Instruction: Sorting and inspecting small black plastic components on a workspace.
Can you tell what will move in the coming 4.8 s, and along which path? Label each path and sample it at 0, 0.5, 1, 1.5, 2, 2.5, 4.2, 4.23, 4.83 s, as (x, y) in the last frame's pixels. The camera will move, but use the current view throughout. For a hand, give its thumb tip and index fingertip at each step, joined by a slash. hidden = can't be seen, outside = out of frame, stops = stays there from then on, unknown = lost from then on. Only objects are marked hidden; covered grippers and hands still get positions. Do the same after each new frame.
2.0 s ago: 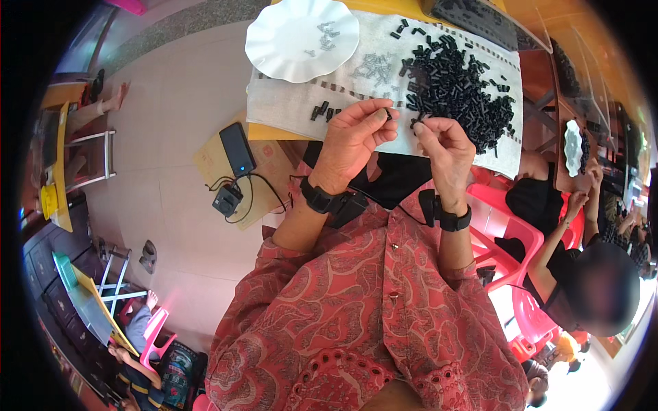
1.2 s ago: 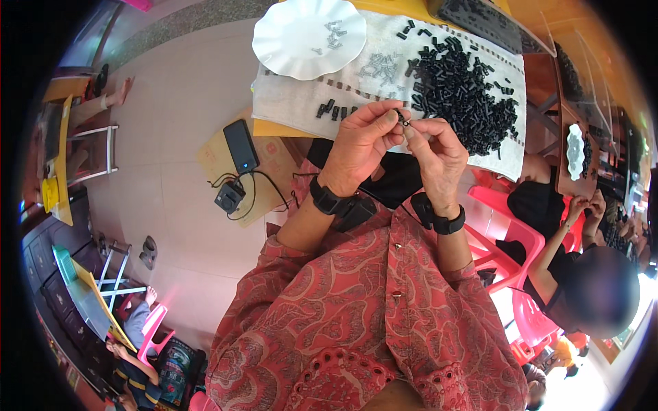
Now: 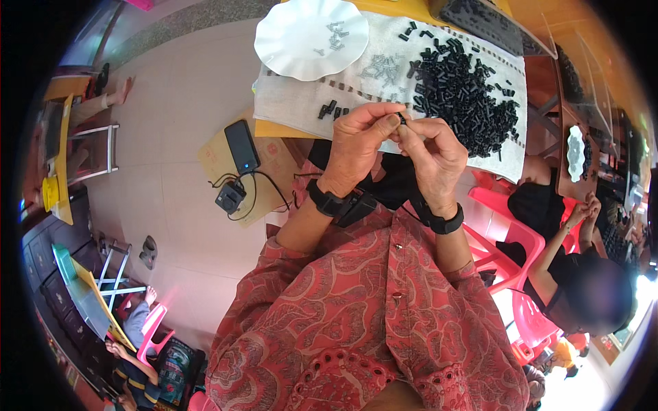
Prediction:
small black plastic component: (400, 117) (401, 121) (406, 123) (407, 125) (352, 99) hidden hidden hidden hidden
small black plastic component: (403, 122) (404, 126) (407, 124) (409, 126) (353, 99) hidden hidden hidden hidden
left hand: (394, 119)/(400, 106) (394, 118)/(400, 99) (402, 136)/(408, 107) (405, 136)/(410, 111) (357, 103)/(352, 95) (362, 117)/(355, 103) (417, 123)/(420, 116) stops
right hand: (405, 130)/(411, 129) (402, 133)/(416, 113) (402, 136)/(414, 116) (402, 137)/(415, 123) (422, 127)/(429, 114) (446, 131)/(450, 126) (446, 132)/(445, 131) (446, 132)/(445, 131) (440, 134)/(440, 131)

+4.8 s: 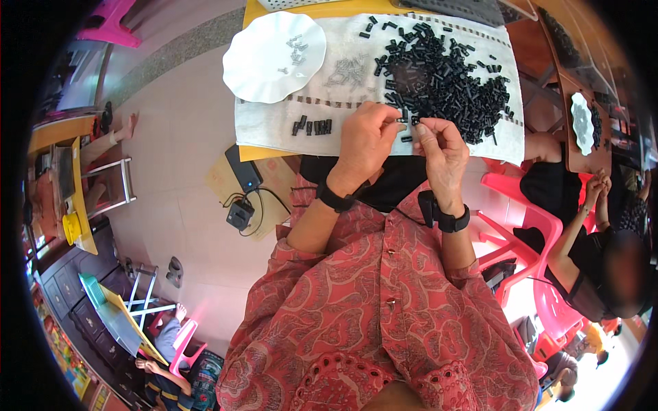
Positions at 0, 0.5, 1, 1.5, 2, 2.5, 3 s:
small black plastic component: (400, 120) (396, 124) (390, 123) (381, 121) (380, 123) stops
left hand: (397, 124)/(397, 114) (388, 127)/(392, 119) (385, 129)/(390, 116) (377, 127)/(382, 110) (370, 123)/(381, 116) stops
right hand: (421, 128)/(421, 124) (409, 128)/(409, 123) (400, 130)/(401, 124) (399, 130)/(400, 124) (396, 129)/(396, 124) (391, 133)/(391, 123) (386, 136)/(389, 128)

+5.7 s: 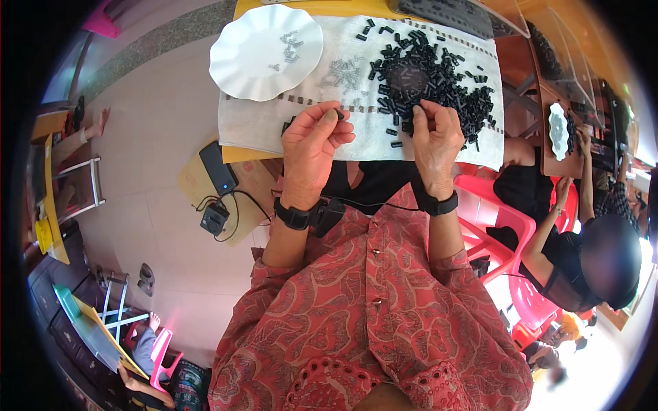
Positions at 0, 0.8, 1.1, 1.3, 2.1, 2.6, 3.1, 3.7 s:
small black plastic component: hidden (344, 116) (349, 116) (354, 118) (363, 122) stops
small black plastic component: hidden hidden (383, 105) (374, 120) (370, 129) (368, 128) stops
right hand: (419, 110)/(423, 104) (408, 104)/(413, 101) (388, 117)/(391, 108) (375, 127)/(377, 115) (371, 136)/(379, 133) (367, 137)/(375, 135) (366, 136)/(377, 135) (360, 140)/(373, 141)

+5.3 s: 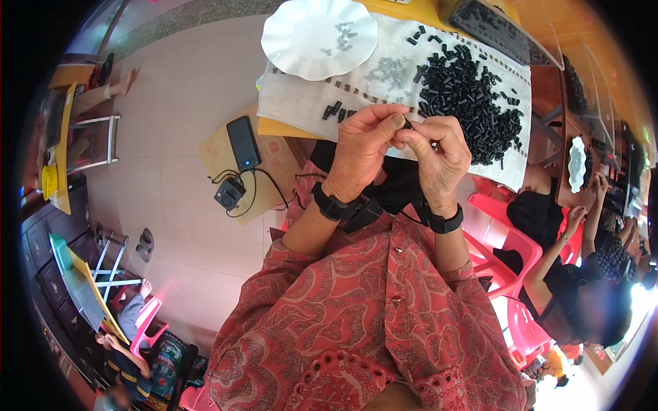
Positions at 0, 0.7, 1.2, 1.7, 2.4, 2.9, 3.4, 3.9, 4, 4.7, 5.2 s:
small black plastic component: (406, 122) (408, 124) (410, 123) (407, 125) (411, 125) (408, 126) (416, 135) (415, 138) (418, 134) (347, 103) hidden
small black plastic component: (409, 126) (410, 127) (411, 125) (409, 126) (412, 127) (410, 129) (418, 135) (417, 138) (419, 135) (349, 103) hidden
left hand: (394, 119)/(404, 109) (399, 120)/(406, 110) (396, 123)/(407, 100) (405, 149)/(410, 111) (404, 143)/(411, 112) (400, 124)/(408, 102) (410, 148)/(418, 114) (412, 153)/(419, 119) (413, 149)/(420, 118) (352, 111)/(349, 99) (357, 116)/(350, 107)
right hand: (400, 133)/(416, 127) (400, 137)/(414, 120) (396, 139)/(411, 115) (397, 138)/(411, 120) (401, 137)/(413, 121) (395, 147)/(411, 114) (404, 148)/(418, 127) (407, 146)/(417, 131) (409, 144)/(420, 128) (413, 136)/(419, 121) (403, 143)/(406, 133)

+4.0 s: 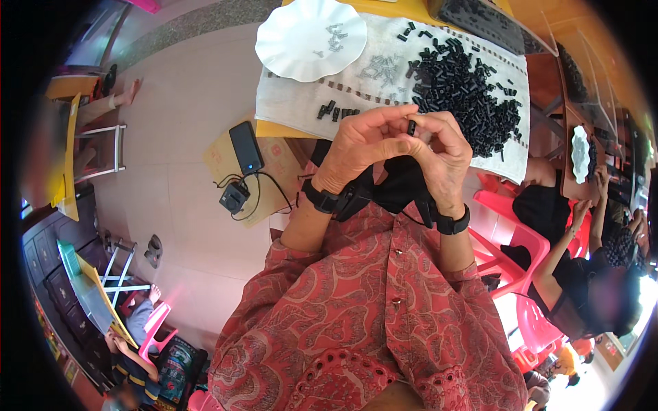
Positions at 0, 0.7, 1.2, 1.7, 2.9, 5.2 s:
small black plastic component: (411, 127) (341, 102) hidden hidden hidden hidden
small black plastic component: (412, 128) (342, 102) hidden hidden hidden hidden
left hand: (406, 143)/(413, 111) (346, 109)/(342, 98) (352, 114)/(344, 106) (357, 91)/(360, 87) (400, 137)/(405, 133) (410, 130)/(415, 119)
right hand: (402, 138)/(412, 121) (408, 131)/(413, 116) (399, 138)/(401, 129) (396, 142)/(396, 134) (411, 144)/(411, 132) (436, 141)/(435, 137)

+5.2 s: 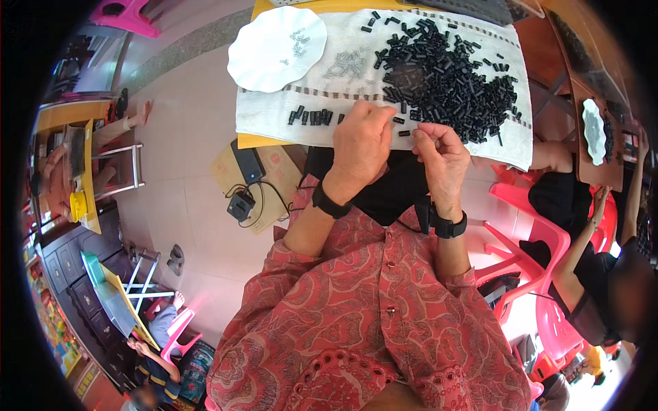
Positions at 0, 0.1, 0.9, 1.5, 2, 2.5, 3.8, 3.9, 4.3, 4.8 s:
small black plastic component: (398, 120) (398, 120) (405, 126) (405, 129) (394, 133) (385, 130) stops
left hand: (389, 123)/(392, 111) (392, 123)/(396, 114) (399, 129)/(404, 121) (397, 132)/(401, 125) (385, 132)/(393, 123) (373, 128)/(382, 117) unknown
right hand: (419, 132)/(418, 128) (418, 133)/(418, 128) (424, 131)/(429, 123) (416, 132)/(421, 124) (398, 142)/(404, 135) (422, 136)/(426, 134) (455, 109)/(461, 103) (453, 110)/(459, 104) (449, 106)/(455, 102) (451, 107)/(454, 100)

